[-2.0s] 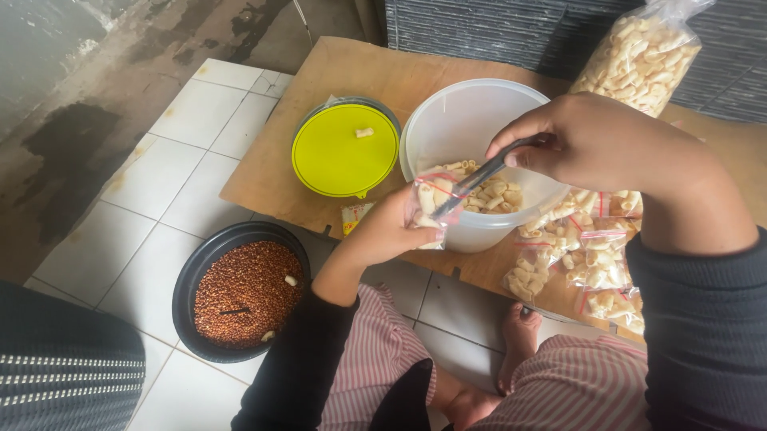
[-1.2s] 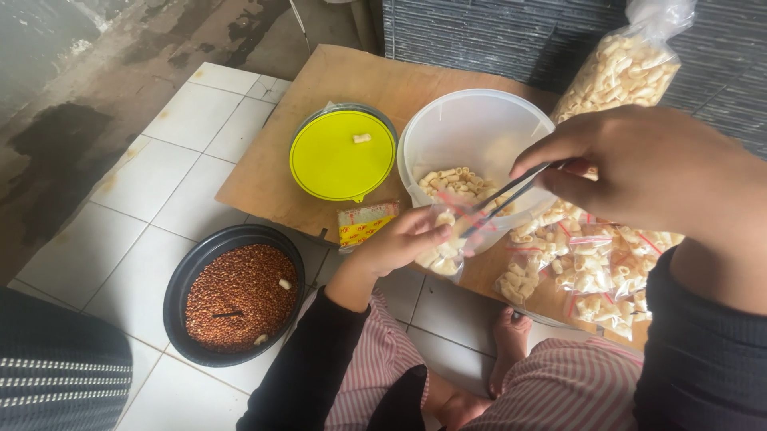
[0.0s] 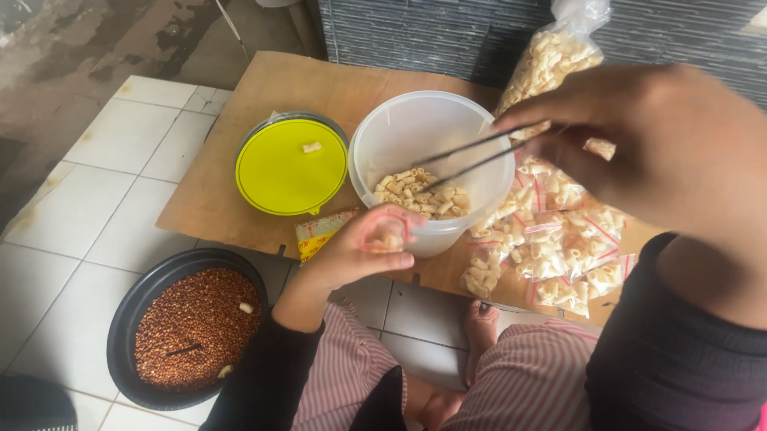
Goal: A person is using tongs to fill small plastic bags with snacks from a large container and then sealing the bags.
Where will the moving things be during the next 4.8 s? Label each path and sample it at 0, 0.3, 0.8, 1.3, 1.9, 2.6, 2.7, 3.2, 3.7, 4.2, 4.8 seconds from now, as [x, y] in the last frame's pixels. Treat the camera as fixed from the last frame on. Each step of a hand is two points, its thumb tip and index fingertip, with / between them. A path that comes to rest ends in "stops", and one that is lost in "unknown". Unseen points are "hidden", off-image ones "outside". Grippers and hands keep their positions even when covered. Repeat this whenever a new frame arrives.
metal tongs: [479, 153] [466, 155] [448, 168] [434, 179] [451, 201] [483, 162] [490, 148] [458, 201] [472, 193] [500, 179] [463, 226]
small zip bag with red seal: [386, 236] [400, 246] [394, 300] [394, 296] [406, 236] [391, 237] [402, 237] [432, 306] [431, 307] [400, 247] [410, 284]
translucent plastic snack tub: [431, 165] [438, 175] [440, 205] [444, 203] [429, 176] [429, 176] [429, 176] [444, 197] [445, 197] [429, 175] [429, 175]
left hand: [412, 260]/[411, 236] [427, 271]/[419, 241] [418, 326]/[415, 287] [420, 323]/[417, 287] [433, 263]/[425, 231] [423, 244]/[414, 224] [428, 253]/[419, 231] [454, 334]/[445, 287] [453, 333]/[451, 282] [426, 270]/[422, 233] [437, 293]/[463, 273]
right hand: [535, 141]/[500, 129] [492, 131]/[472, 139] [453, 174]/[445, 178] [456, 170]/[431, 171] [490, 184]/[453, 186] [553, 150]/[509, 135] [542, 137]/[509, 134] [479, 184]/[480, 189] [466, 185]/[474, 194] [554, 158]/[528, 146] [511, 201]/[474, 205]

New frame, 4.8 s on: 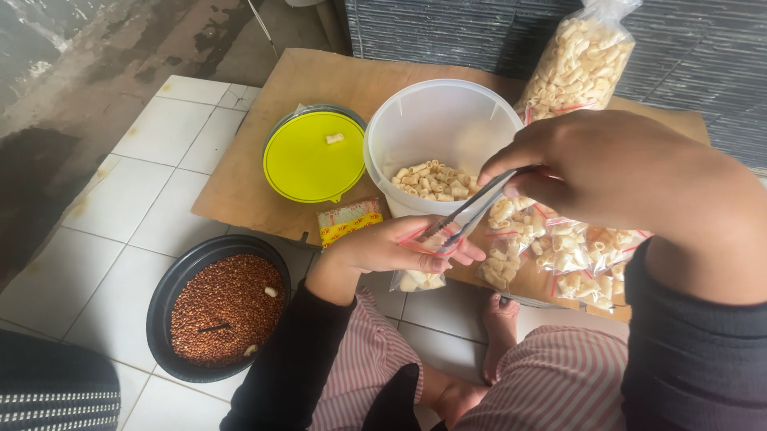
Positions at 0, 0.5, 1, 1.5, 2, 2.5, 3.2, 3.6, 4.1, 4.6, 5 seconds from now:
metal tongs: [475, 204] [512, 112] [452, 187] [456, 193] [439, 190] [437, 185] [477, 235] [573, 109] [588, 139] [613, 138] [586, 157]
small zip bag with red seal: [422, 261] [403, 253] [396, 252] [404, 303] [410, 300] [407, 292] [422, 260] [424, 239] [494, 242] [516, 240] [517, 239]
translucent plastic snack tub: [443, 156] [443, 156] [450, 159] [466, 206] [461, 202] [458, 192] [443, 149] stops
left hand: [448, 269]/[475, 252] [411, 236]/[432, 233] [412, 222]/[433, 204] [428, 319]/[449, 286] [426, 318]/[447, 284] [425, 311]/[446, 266] [449, 247]/[472, 224] [428, 196]/[461, 190] [511, 192]/[533, 174] [539, 215]/[538, 195] [544, 216]/[538, 201]
right hand: [522, 177]/[486, 183] [552, 101]/[531, 98] [460, 170]/[456, 168] [472, 179]/[469, 177] [462, 180]/[464, 182] [456, 171]/[458, 174] [531, 227]/[507, 215] [624, 149]/[601, 145] [578, 173]/[550, 198] [543, 207]/[584, 203] [551, 203]/[578, 205]

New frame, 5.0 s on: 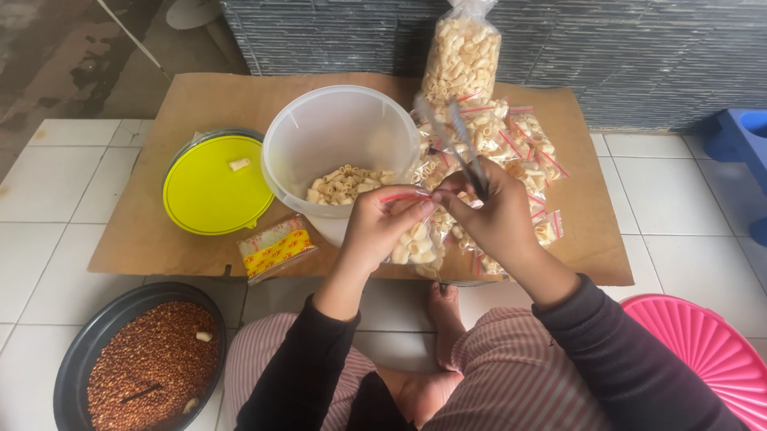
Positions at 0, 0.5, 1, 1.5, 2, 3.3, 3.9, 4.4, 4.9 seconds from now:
metal tongs: [458, 147] [491, 128] [454, 146] [437, 158] [429, 169] [459, 181] [547, 163] [560, 161] [548, 154]
small zip bag with red seal: [417, 233] [425, 222] [414, 235] [405, 249] [408, 256] [443, 270] [488, 219] [480, 187] [480, 187]
left hand: [435, 208]/[429, 195] [409, 196]/[413, 191] [405, 212]/[409, 204] [402, 223]/[407, 218] [408, 233]/[413, 222] [429, 249]/[425, 244] [466, 232]/[455, 215] [467, 198]/[458, 167] [381, 259]/[385, 249]
right hand: [439, 195]/[460, 192] [444, 196]/[480, 190] [422, 219]/[454, 207] [423, 226]/[450, 213] [428, 234]/[444, 218] [464, 244]/[480, 231] [507, 207]/[522, 207] [513, 194]/[528, 191] [519, 168]/[508, 185]

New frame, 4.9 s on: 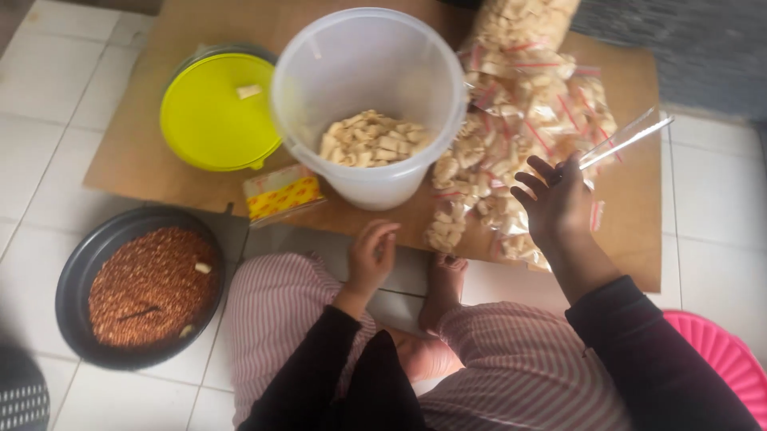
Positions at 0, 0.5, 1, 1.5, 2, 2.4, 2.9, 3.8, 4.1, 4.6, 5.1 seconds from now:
metal tongs: [614, 142] [365, 74] [269, 94] [305, 93] [271, 119] [315, 105] [337, 119] [329, 143] [360, 157] [245, 261] [254, 233]
small zip bag with red seal: hidden hidden hidden hidden hidden hidden [244, 187] [318, 214] [300, 212] [278, 222] [253, 233]
yellow packet of zip bags: [283, 195] [283, 195] [278, 198] [274, 195] [266, 192] [270, 190] [251, 204] stops
left hand: [392, 234]/[399, 224] [271, 228]/[275, 227] [287, 223]/[300, 219] [285, 207]/[285, 208] [281, 207]/[291, 209] [284, 212]/[278, 208] [255, 196]/[239, 188] [319, 229]/[311, 223] [286, 223]/[289, 230] [256, 233]/[255, 242] [271, 235]/[277, 231]
right hand: [573, 154]/[554, 172] [368, 144]/[342, 160] [269, 148]/[266, 166] [302, 149]/[297, 170] [278, 175]/[269, 198] [330, 151]/[325, 180] [345, 167]/[347, 172] [311, 166]/[314, 173] [325, 162]/[336, 127] [262, 265]/[245, 242] [272, 245]/[275, 242]

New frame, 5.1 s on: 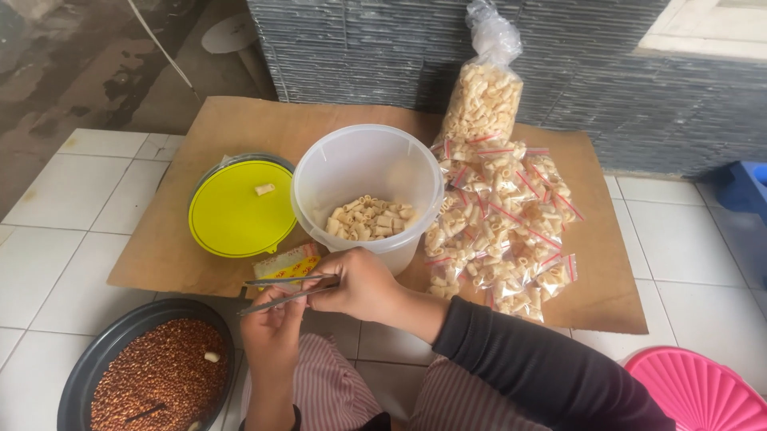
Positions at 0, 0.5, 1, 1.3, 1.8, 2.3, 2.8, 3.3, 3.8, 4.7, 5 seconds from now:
metal tongs: [290, 290] [296, 275] [312, 256] [310, 250] [329, 282] [333, 280] [328, 274] [331, 266] [388, 176] [393, 188] [395, 193]
small zip bag with red seal: [288, 291] [306, 271] [315, 282] [315, 267] [339, 278] [323, 265] [333, 261] [334, 258] [366, 297] [367, 337] [352, 305]
translucent plastic snack tub: [367, 195] [367, 195] [367, 195] [367, 195] [367, 195] [367, 195] [367, 195] [367, 195] [391, 207] [407, 225] [383, 213]
left hand: [302, 292]/[306, 289] [301, 299]/[303, 294] [305, 307]/[304, 307] [364, 305]/[300, 241] [365, 285]/[362, 239] [348, 297]/[335, 247] [352, 282]/[345, 247] [348, 279]/[348, 255] [386, 313]/[384, 281] [384, 353]/[382, 326] [370, 323]/[369, 290]
right hand: [305, 299]/[307, 297] [307, 304]/[311, 299] [333, 267]/[333, 263] [330, 274]/[329, 263] [337, 271]/[344, 273] [337, 278]/[320, 248] [346, 269]/[332, 250] [342, 258]/[333, 244] [406, 195]/[402, 187] [414, 210]/[412, 215] [422, 195]/[410, 186]

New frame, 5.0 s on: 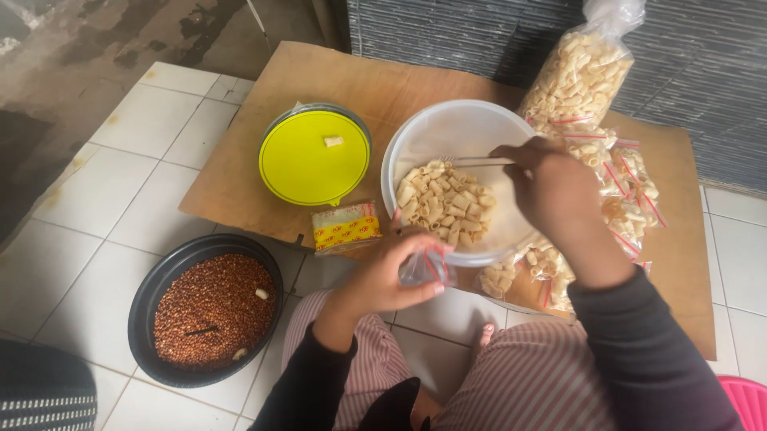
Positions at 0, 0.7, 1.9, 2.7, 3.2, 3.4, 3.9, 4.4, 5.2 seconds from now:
metal tongs: [479, 162] [465, 217] [480, 170] [488, 163] [496, 156] [522, 168] [513, 125] [507, 111] [497, 142]
small zip bag with red seal: [424, 268] [416, 236] [434, 218] [468, 290] [440, 234] [431, 227] [438, 194] [436, 182] [460, 183]
translucent plastic snack tub: [463, 182] [460, 158] [451, 165] [460, 189] [462, 171] stops
left hand: [441, 289]/[443, 257] [436, 237]/[444, 215] [455, 244]/[455, 212] [484, 320]/[481, 286] [462, 256]/[465, 235] [453, 231]/[461, 217] [472, 147]/[453, 165] [473, 129]/[468, 151] [494, 151]/[494, 170]
right hand: [510, 168]/[497, 156] [512, 217]/[486, 201] [502, 157]/[498, 153] [477, 175]/[475, 182] [541, 140]/[522, 138] [585, 149]/[551, 154] [577, 118]/[524, 104] [572, 97]/[523, 91] [524, 125]/[496, 149]

